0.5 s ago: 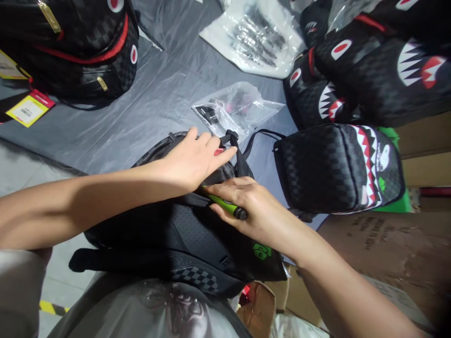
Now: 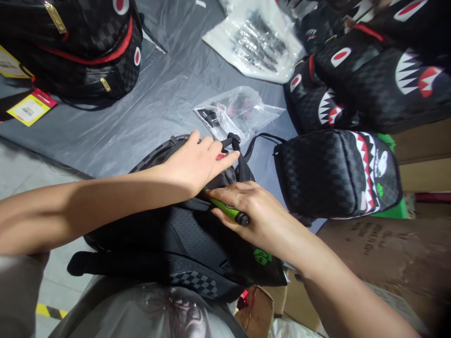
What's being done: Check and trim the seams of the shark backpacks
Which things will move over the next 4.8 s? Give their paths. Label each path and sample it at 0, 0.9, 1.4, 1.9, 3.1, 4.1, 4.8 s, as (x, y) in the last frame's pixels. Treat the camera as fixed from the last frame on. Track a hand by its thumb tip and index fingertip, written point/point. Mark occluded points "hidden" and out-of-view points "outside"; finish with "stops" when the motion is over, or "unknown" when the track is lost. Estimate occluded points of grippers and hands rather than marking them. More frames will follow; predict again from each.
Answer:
green pen-shaped trimming tool: (228, 209) (230, 208) (227, 208) (227, 209) (222, 215) (190, 193) (194, 194)
black checkered shark backpack: (189, 228) (189, 228) (188, 228) (190, 229) (193, 243) (185, 235) (184, 233)
left hand: (208, 175)/(233, 153) (206, 176)/(234, 153) (207, 175)/(233, 153) (208, 176)/(233, 153) (167, 172)/(200, 127) (165, 167)/(197, 128) (165, 165)/(195, 129)
right hand: (216, 208)/(209, 204) (215, 207)/(206, 200) (212, 206)/(203, 196) (215, 206)/(208, 199) (214, 215)/(204, 202) (178, 191)/(172, 179) (182, 191)/(177, 179)

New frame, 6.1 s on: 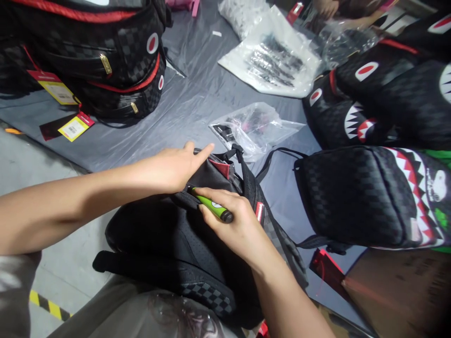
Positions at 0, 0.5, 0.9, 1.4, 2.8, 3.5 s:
green pen-shaped trimming tool: (211, 204) (209, 203) (207, 201) (277, 139) (243, 143) (266, 174)
black checkered shark backpack: (197, 242) (197, 243) (196, 244) (205, 223) (207, 213) (212, 239)
small black and pink card: hidden hidden hidden hidden (235, 141) (230, 164)
left hand: (184, 178)/(212, 146) (183, 177)/(211, 146) (182, 176)/(211, 146) (180, 175)/(207, 146) (180, 168)/(209, 143) (185, 178)/(208, 139)
right hand: (205, 206)/(192, 193) (202, 205)/(191, 191) (198, 203)/(190, 190) (262, 142)/(251, 132) (240, 145)/(244, 148) (246, 172)/(239, 170)

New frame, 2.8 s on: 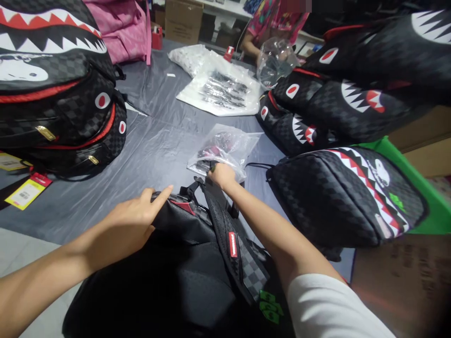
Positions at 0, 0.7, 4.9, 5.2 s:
green pen-shaped trimming tool: (212, 168) (223, 223) (267, 328) (239, 330)
black checkered shark backpack: (180, 272) (196, 283) (66, 119) (66, 119)
black checkered shark backpack: hidden hidden (155, 279) (161, 337)
small black and pink card: (204, 167) (187, 217) hidden hidden
left hand: (146, 220)/(170, 187) (152, 231)/(168, 184) outside/(35, 328) outside/(167, 336)
right hand: (210, 171)/(214, 172) (203, 225)/(198, 221) (275, 332)/(237, 299) (198, 318)/(177, 301)

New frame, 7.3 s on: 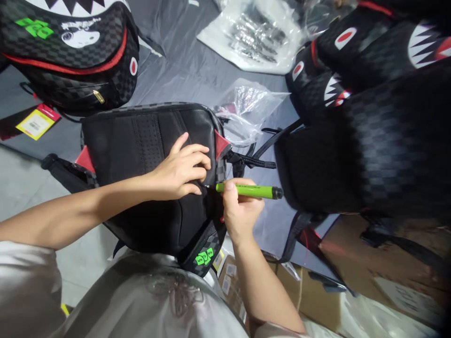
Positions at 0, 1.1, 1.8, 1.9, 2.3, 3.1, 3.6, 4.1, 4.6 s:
green pen-shaped trimming tool: (248, 191) (241, 189) (239, 176) (246, 180) (242, 182) (238, 186) (219, 240) (283, 305) (231, 267)
black checkered shark backpack: (154, 178) (148, 175) (149, 170) (150, 171) (149, 172) (153, 176) (164, 231) (202, 314) (208, 312)
left hand: (201, 190)/(198, 183) (199, 188)/(198, 189) (200, 186)/(200, 190) (201, 187)/(198, 191) (200, 185)/(198, 191) (203, 189)/(200, 187) (192, 196)/(180, 173) (213, 251)/(197, 227) (200, 223)/(217, 200)
right hand: (226, 181)/(223, 187) (220, 181)/(220, 186) (212, 176)/(215, 183) (218, 176)/(219, 183) (214, 179)/(215, 183) (217, 181)/(217, 183) (207, 220)/(208, 211) (280, 281)/(262, 286) (215, 245)/(210, 257)

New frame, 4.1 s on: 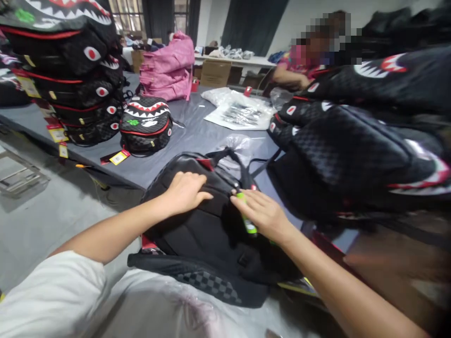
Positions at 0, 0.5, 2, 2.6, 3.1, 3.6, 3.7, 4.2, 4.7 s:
green pen-shaped trimming tool: (246, 213) (217, 194) (220, 182) (215, 181) (218, 183) (216, 182) (217, 182) (217, 182) (198, 187)
black checkered shark backpack: (204, 230) (206, 219) (203, 203) (201, 203) (200, 203) (199, 203) (199, 203) (201, 202) (207, 208)
left hand: (209, 191)/(201, 181) (201, 174)/(208, 164) (210, 176)/(223, 156) (212, 175)/(223, 156) (210, 176)/(222, 157) (210, 175)/(222, 157) (209, 175)/(222, 157) (206, 176)/(221, 155) (184, 184)/(201, 152)
right hand: (244, 203)/(231, 199) (210, 191)/(205, 183) (214, 183)/(210, 181) (209, 181)/(205, 180) (211, 182)/(208, 181) (210, 182)/(206, 181) (210, 182)/(207, 181) (209, 182)/(206, 180) (194, 186)/(191, 183)

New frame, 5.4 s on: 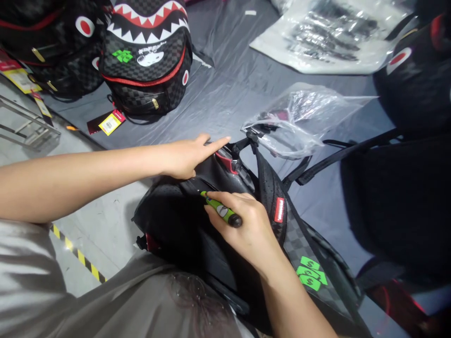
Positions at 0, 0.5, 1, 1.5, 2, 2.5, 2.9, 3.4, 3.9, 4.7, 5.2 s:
green pen-shaped trimming tool: (221, 209) (207, 194) (210, 195) (209, 193) (210, 192) (210, 193) (209, 193) (283, 138) (258, 132) (242, 179) (206, 189)
black checkered shark backpack: (233, 239) (230, 234) (226, 231) (222, 228) (223, 230) (221, 229) (215, 229) (218, 220) (218, 201) (222, 236) (212, 233)
small black and pink card: hidden hidden hidden hidden hidden hidden hidden hidden (260, 125) (222, 177) hidden
left hand: (192, 172)/(230, 136) (192, 168)/(230, 137) (193, 169)/(228, 138) (193, 170)/(228, 138) (192, 171)/(228, 139) (192, 169)/(228, 139) (193, 169)/(227, 139) (192, 165)/(223, 138) (190, 164)/(223, 136) (195, 162)/(195, 132) (185, 181)/(186, 142)
right hand: (209, 205)/(204, 196) (199, 192)/(196, 183) (199, 189)/(196, 181) (199, 189)/(196, 181) (199, 189)/(196, 181) (200, 188)/(197, 179) (197, 187)/(196, 179) (281, 142)/(273, 139) (262, 135)/(259, 136) (239, 181)/(225, 182) (219, 186)/(211, 190)

